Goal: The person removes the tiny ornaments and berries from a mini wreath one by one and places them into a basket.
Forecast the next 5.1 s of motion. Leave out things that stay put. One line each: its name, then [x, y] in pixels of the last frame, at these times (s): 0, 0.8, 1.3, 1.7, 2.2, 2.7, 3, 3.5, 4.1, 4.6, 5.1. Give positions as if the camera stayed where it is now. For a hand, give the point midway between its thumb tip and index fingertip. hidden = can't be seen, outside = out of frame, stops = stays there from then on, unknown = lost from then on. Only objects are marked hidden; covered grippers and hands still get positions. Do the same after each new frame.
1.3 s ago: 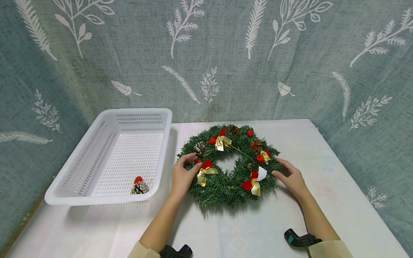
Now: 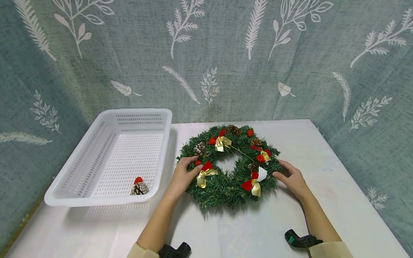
small red berry ornament: [197, 163] [197, 163] [197, 164] [196, 164] [196, 164] [197, 162] [196, 161] [196, 160] [195, 158] [193, 156] [189, 153]
left hand: [195, 161] [195, 161] [193, 162] [193, 164] [193, 163] [193, 162] [193, 161] [193, 159] [192, 158] [189, 155] [185, 152]

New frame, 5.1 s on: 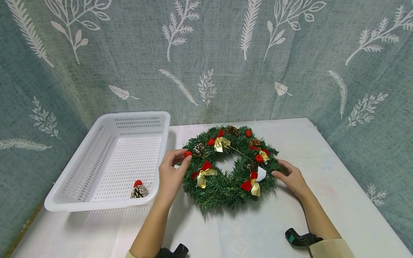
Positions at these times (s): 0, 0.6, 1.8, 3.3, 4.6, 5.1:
small red berry ornament: [188, 154] [183, 152] [152, 147] [132, 148] hidden hidden
left hand: [184, 154] [180, 152] [148, 147] [128, 147] [128, 146] [134, 144]

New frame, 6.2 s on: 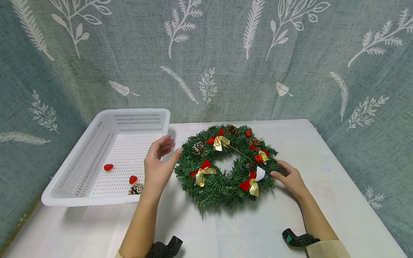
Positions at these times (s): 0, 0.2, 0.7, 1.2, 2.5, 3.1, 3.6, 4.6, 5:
left hand: [171, 143] [179, 144] [190, 147] [194, 145] [195, 147] [195, 147] [194, 145] [189, 145] [189, 144]

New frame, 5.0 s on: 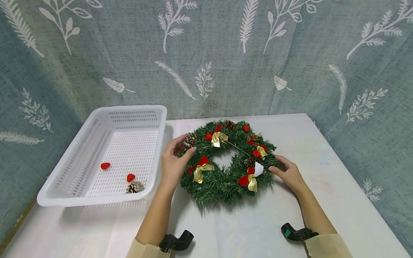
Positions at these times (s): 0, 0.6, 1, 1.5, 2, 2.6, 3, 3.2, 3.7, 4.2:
white-tipped pine cone: [190, 140] [181, 136] [170, 134] [156, 133] [144, 133] [133, 134] [132, 136] stops
left hand: [187, 141] [176, 137] [165, 136] [151, 134] [139, 134] [128, 135] [127, 136] stops

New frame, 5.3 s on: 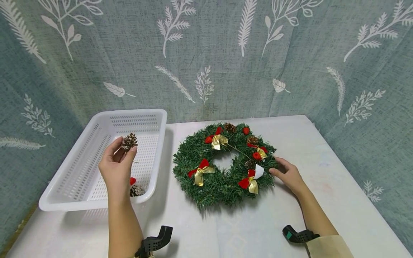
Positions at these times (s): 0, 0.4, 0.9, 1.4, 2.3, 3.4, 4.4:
white-tipped pine cone: [129, 142] [143, 177] stops
left hand: [125, 142] [126, 143] [126, 142] [139, 139] [169, 136] [199, 138] [205, 140]

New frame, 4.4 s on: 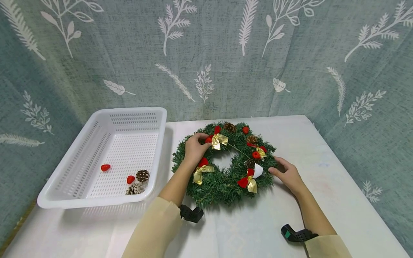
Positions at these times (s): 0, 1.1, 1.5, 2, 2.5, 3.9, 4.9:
small red berry ornament: [208, 140] [204, 136] [198, 136] [193, 140] [175, 141] [151, 142] [118, 145]
left hand: [205, 139] [200, 135] [195, 136] [189, 140] [173, 141] [147, 141] [116, 143]

